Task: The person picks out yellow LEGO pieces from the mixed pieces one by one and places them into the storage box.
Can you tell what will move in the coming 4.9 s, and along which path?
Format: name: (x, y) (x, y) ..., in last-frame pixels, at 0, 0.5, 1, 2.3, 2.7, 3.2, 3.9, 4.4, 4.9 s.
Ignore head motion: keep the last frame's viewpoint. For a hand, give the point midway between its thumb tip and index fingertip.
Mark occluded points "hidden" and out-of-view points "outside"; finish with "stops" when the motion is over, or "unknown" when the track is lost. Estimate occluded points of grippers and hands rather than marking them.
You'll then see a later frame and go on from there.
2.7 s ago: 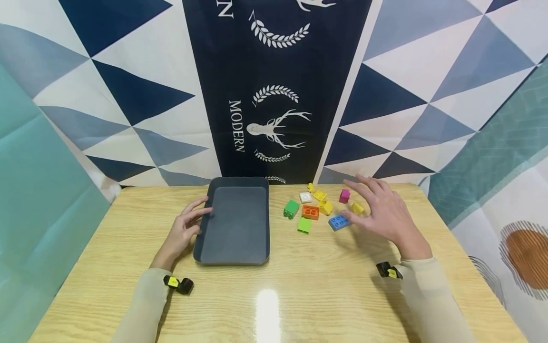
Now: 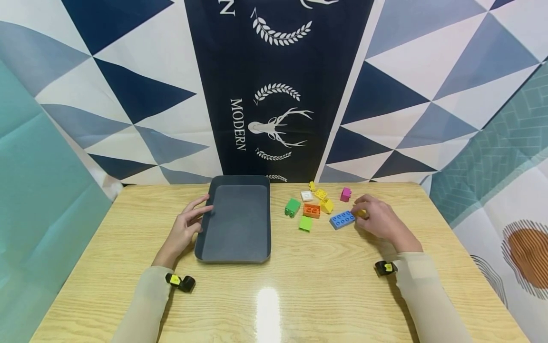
yellow sloped LEGO brick: (362, 212) (363, 213) (363, 212) (364, 188) (363, 187) (354, 187) (349, 181) (344, 176) (335, 173)
right hand: (363, 217) (365, 220) (363, 218) (370, 197) (367, 194) (361, 195) (355, 189) (350, 182) (341, 178)

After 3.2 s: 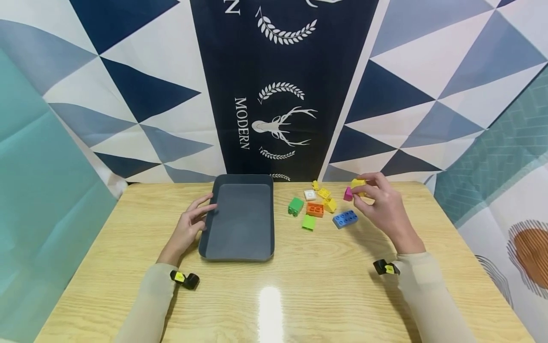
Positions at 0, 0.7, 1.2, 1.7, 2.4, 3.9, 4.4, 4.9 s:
yellow sloped LEGO brick: (358, 186) (353, 180) (348, 175) (340, 171) (324, 170) (289, 171) (281, 173) (272, 174)
right hand: (365, 194) (358, 188) (353, 181) (345, 178) (329, 176) (293, 177) (286, 178) (275, 180)

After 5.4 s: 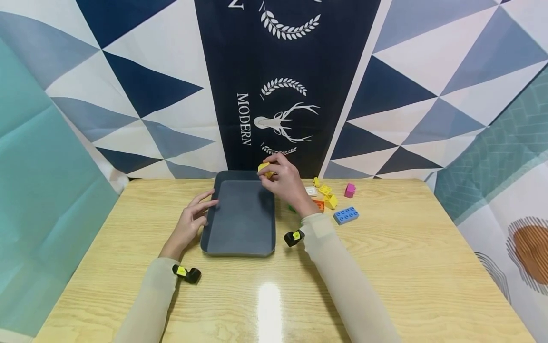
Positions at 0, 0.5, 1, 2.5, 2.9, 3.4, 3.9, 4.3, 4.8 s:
yellow sloped LEGO brick: (265, 171) (266, 175) (265, 183) (262, 201) (261, 204) stops
right hand: (269, 176) (268, 182) (267, 189) (265, 209) (264, 211) (263, 212) stops

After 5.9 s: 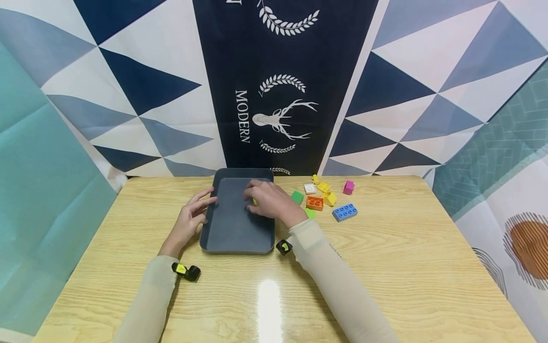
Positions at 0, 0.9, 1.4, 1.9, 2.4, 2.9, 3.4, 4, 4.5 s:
right hand: (255, 205) (252, 200) (247, 195) (245, 195) (252, 194) (265, 194) (275, 193) (288, 191) (302, 192)

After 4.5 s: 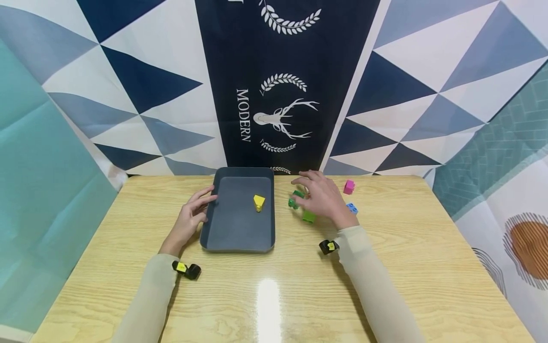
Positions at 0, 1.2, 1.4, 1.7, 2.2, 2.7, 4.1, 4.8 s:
right hand: (302, 191) (336, 191) (336, 189) (334, 184) (333, 186) (332, 192) (334, 204) (335, 204)

